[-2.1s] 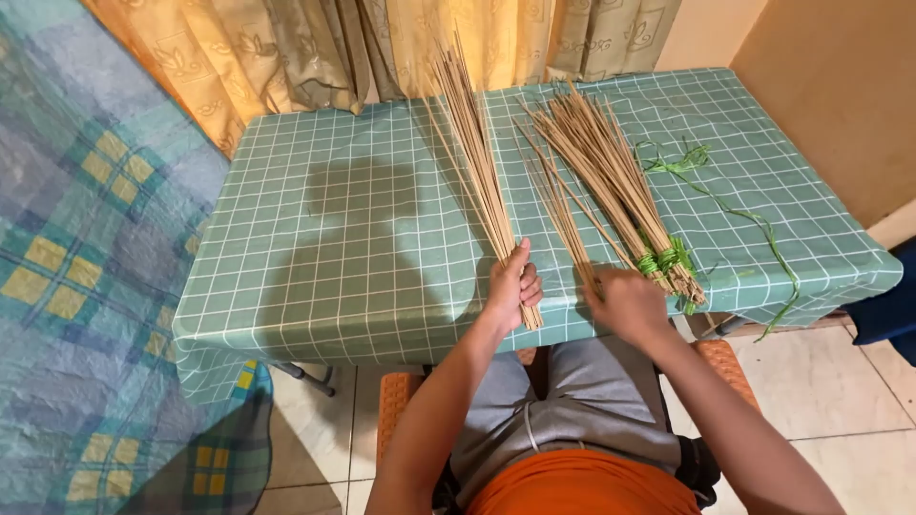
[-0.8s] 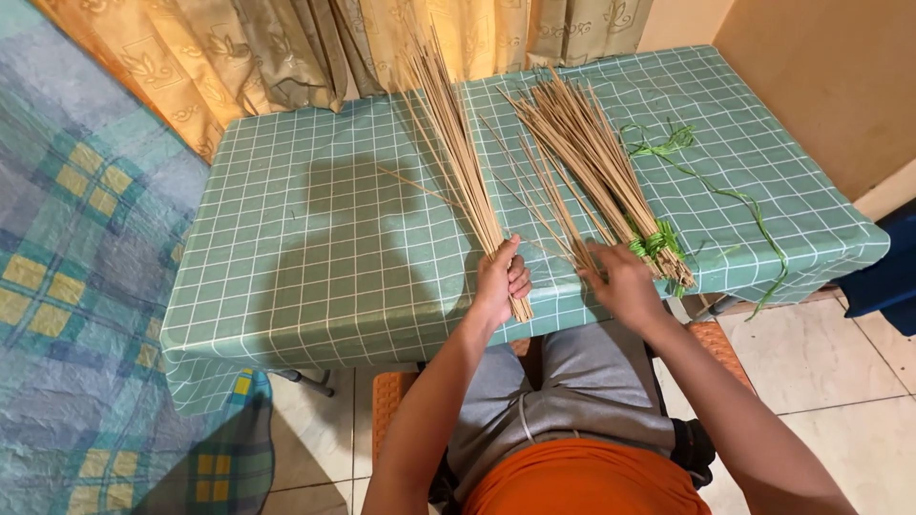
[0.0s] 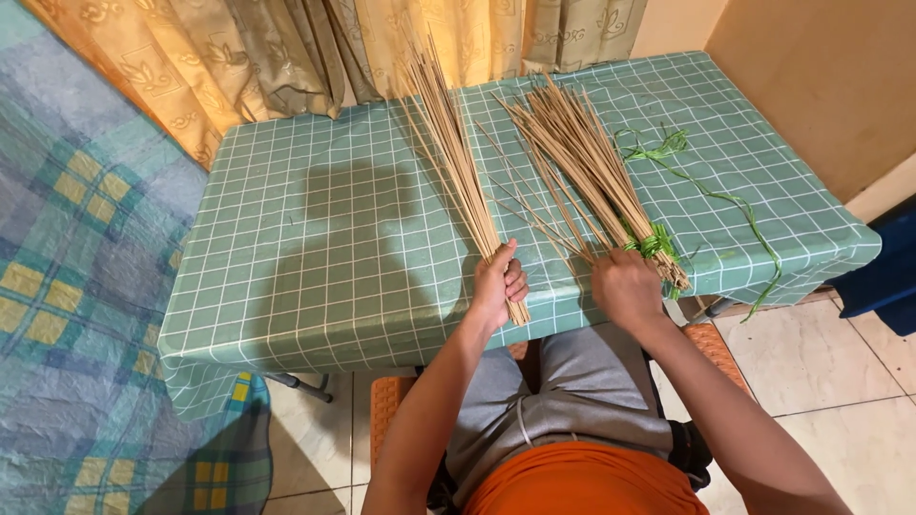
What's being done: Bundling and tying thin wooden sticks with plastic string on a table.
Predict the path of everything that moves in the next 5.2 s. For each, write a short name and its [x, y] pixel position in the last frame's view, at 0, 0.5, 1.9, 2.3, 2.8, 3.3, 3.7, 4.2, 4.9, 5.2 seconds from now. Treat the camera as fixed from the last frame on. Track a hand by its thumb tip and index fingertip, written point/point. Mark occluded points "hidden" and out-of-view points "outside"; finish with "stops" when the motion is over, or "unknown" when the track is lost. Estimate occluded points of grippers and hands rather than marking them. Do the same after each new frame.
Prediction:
small bunch of loose sticks: hidden hidden [559, 213] [559, 213] [549, 209] [551, 204] [550, 199] [531, 211] [572, 178] [490, 216]
left hand: [514, 240]/[505, 265] [511, 237]/[504, 261] [530, 252]/[513, 258] [527, 251]/[512, 257] [529, 251]/[513, 256] [528, 253]/[512, 257] [529, 252]/[512, 258] [527, 252]/[512, 257] [518, 241]/[509, 262] [516, 230]/[511, 261]
right hand: [597, 270]/[603, 268] [603, 258]/[610, 256] [524, 334]/[546, 323] [578, 269]/[605, 246] [578, 273]/[595, 265] [581, 271]/[586, 264] [584, 272]/[591, 266] [591, 281]/[598, 283] [609, 247]/[611, 256] [546, 293]/[537, 303]

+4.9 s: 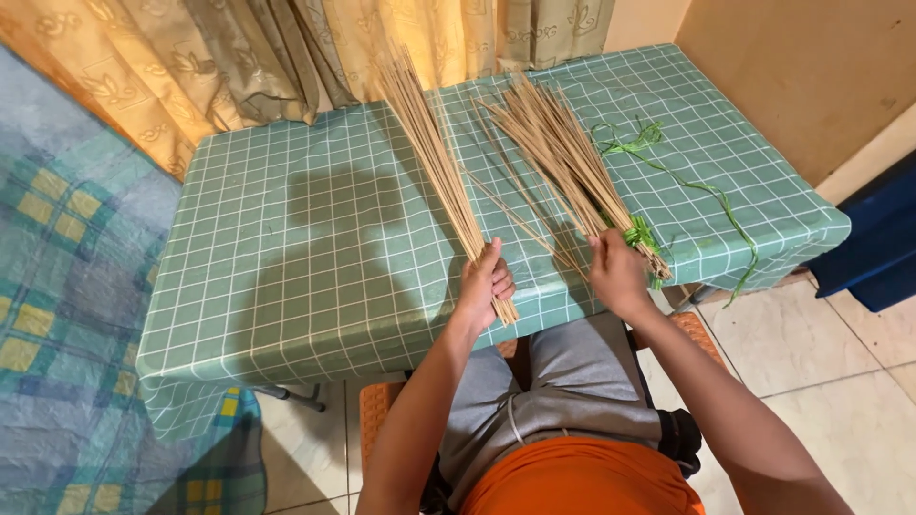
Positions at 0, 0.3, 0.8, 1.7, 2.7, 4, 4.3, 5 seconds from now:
small bunch of loose sticks: [551, 175] [471, 216] hidden hidden hidden hidden hidden hidden
few loose thin sticks: [518, 222] [518, 222] [518, 222] [518, 222] [518, 222] [520, 227] [508, 212] [490, 208]
left hand: [500, 240]/[493, 262] [497, 229]/[493, 260] [513, 245]/[505, 257] [508, 245]/[493, 254] [515, 252]/[498, 258] stops
right hand: [591, 241]/[594, 251] [530, 291]/[523, 300] [516, 312]/[526, 321] [507, 334]/[533, 328] [527, 307]/[528, 268] [566, 263]/[574, 267] [569, 259]/[573, 254] [559, 259]/[559, 246]

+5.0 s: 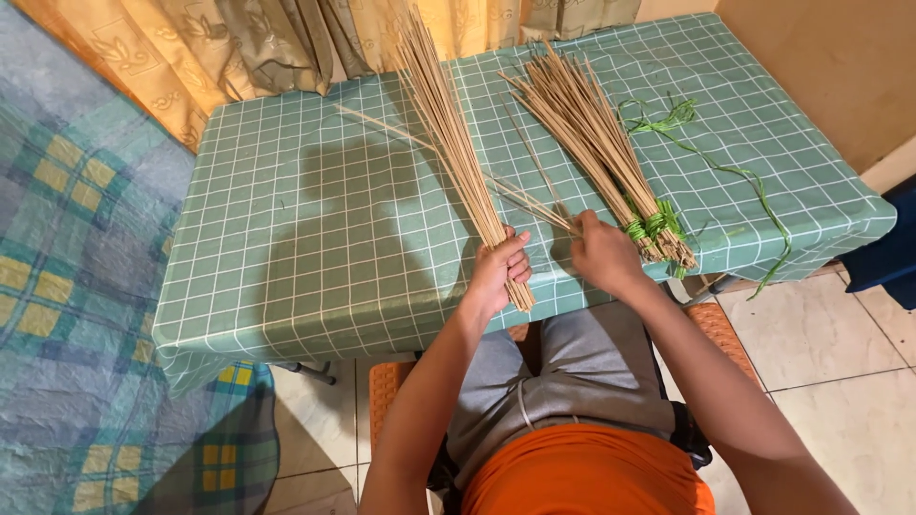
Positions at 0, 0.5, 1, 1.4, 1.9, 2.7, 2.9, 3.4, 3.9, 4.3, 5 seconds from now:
large bundle of thin wooden sticks: [465, 169] [467, 172] [468, 165] [477, 158] [499, 134] [422, 140] [435, 146] [427, 140] [427, 115] [379, 197] [370, 232]
few loose thin sticks: [508, 189] [544, 170] [488, 184] hidden hidden hidden hidden hidden hidden hidden hidden
left hand: [529, 235]/[510, 238] [528, 234]/[509, 242] [525, 230]/[510, 252] [543, 234]/[529, 253] [558, 221]/[553, 238] [519, 174]/[504, 204] [535, 190]/[522, 220] [521, 188]/[529, 228] [547, 201]/[556, 234] [559, 217]/[553, 224] [529, 218]/[535, 223]
right hand: [577, 244]/[578, 230] [584, 222]/[577, 239] [530, 273]/[525, 298] [527, 288]/[535, 303] [538, 280]/[551, 295] [616, 253]/[581, 243] [576, 227]/[554, 224] [540, 251]/[548, 233] [547, 277]/[553, 232] [548, 246]/[557, 255] [551, 250]/[546, 222]

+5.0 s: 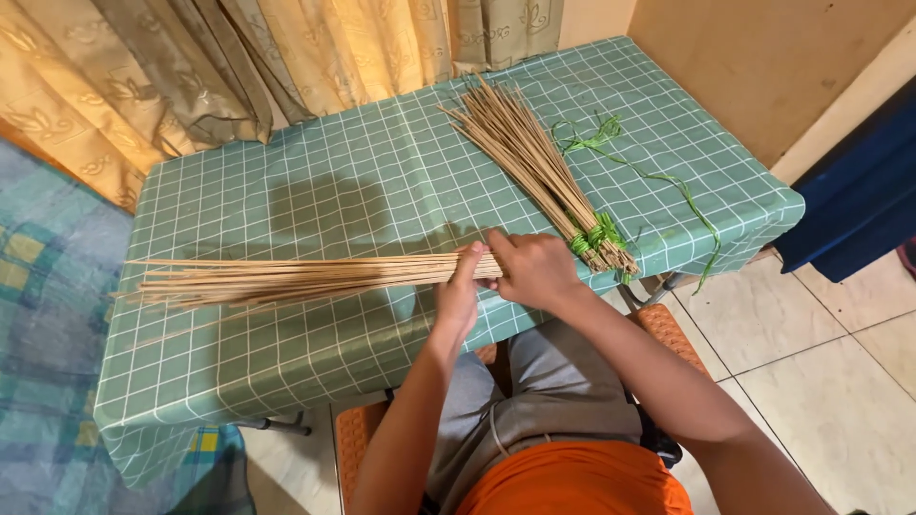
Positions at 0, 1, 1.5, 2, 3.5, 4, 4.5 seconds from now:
large bundle of thin wooden sticks: [322, 278] [339, 292] [359, 279] [346, 277] [377, 266] [383, 266] [385, 270]
green plastic string: [664, 177] [656, 183] [543, 148] [510, 217] [521, 214] [537, 163] [526, 225]
left hand: [479, 244]/[487, 248] [429, 260]/[444, 263] [441, 266]/[454, 268] [429, 264]/[441, 271] [435, 276]/[443, 285] [451, 278]/[459, 288] [443, 281]/[445, 292]
right hand: [503, 273]/[494, 247] [666, 200]/[668, 188] [526, 180]/[518, 169] [471, 294]/[477, 249] [545, 227]/[536, 193] [565, 124]/[567, 123] [555, 186]/[541, 179]

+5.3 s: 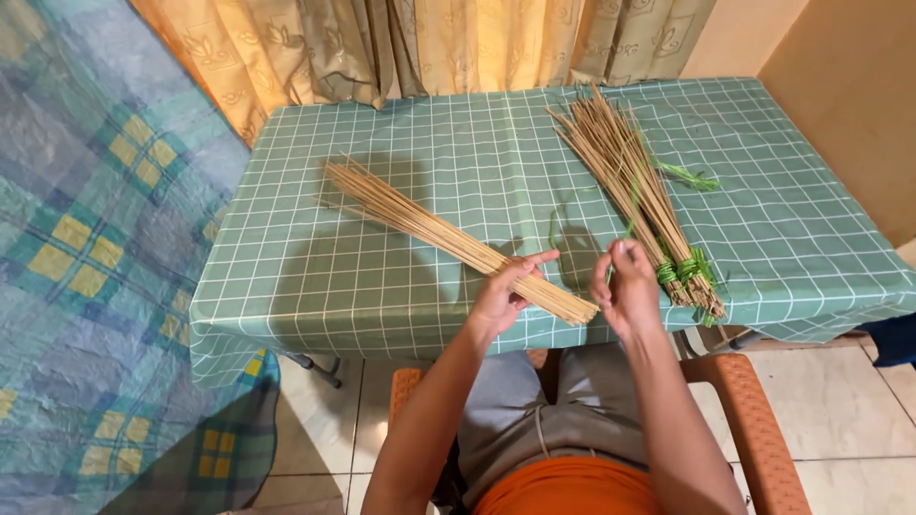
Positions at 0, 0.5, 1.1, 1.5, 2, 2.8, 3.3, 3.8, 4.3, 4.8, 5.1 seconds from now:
large bundle of thin wooden sticks: [455, 242] [436, 253] [442, 257] [437, 254] [462, 239] [399, 230] [410, 221] [419, 220] [369, 202] [409, 199] [457, 219]
green plastic string: [631, 222] [558, 219] [556, 222] [554, 231] [580, 267] [547, 248] [563, 246] [590, 281] [556, 227] [557, 233] [597, 273]
left hand: [533, 263]/[540, 268] [528, 256]/[538, 261] [531, 252]/[543, 258] [530, 257]/[541, 261] [557, 264]/[563, 269] [528, 222]/[534, 225] [540, 219]/[550, 230] [566, 268]/[568, 278] [536, 206]/[542, 207] [538, 206]/[544, 212] [575, 242]/[580, 246]
right hand: [623, 243]/[614, 240] [540, 298]/[529, 308] [546, 297]/[538, 322] [542, 305]/[529, 312] [591, 255]/[587, 248] [569, 314]/[556, 303] [557, 315]/[541, 303] [634, 225]/[632, 241] [577, 277]/[557, 275] [561, 312]/[546, 302] [598, 266]/[584, 252]

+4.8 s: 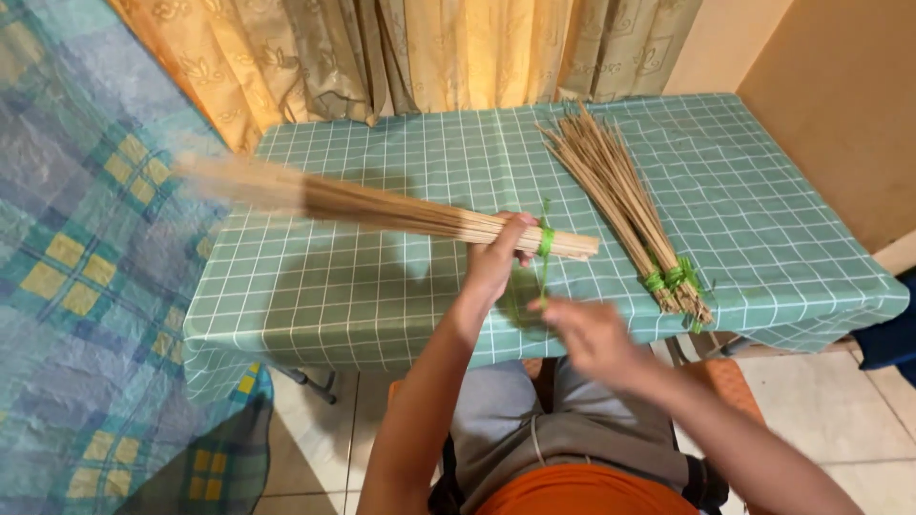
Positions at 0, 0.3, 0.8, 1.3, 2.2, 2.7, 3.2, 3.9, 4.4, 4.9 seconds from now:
large bundle of thin wooden sticks: [401, 213] [447, 232] [451, 239] [414, 262] [410, 252] [405, 260] [401, 256] [387, 257] [351, 230] [394, 186]
green plastic string: [545, 243] [585, 282] [595, 290] [577, 293] [568, 306] [554, 304] [545, 305] [539, 299] [539, 272] [545, 225]
left hand: [526, 217]/[532, 223] [562, 252]/[568, 256] [572, 261]/[580, 268] [556, 264]/[565, 271] [555, 295]/[557, 286] [544, 294]/[539, 284] [559, 302]/[547, 290] [554, 292]/[546, 291] [545, 266]/[532, 269] [545, 212]/[539, 221]
right hand: [552, 321]/[536, 311] [586, 275]/[572, 261] [586, 324]/[567, 310] [583, 349]/[554, 327] [584, 271]/[573, 275] [566, 293]/[569, 287] [554, 298]/[561, 285] [551, 306]/[554, 302] [548, 272]/[551, 266] [549, 235]/[560, 235]

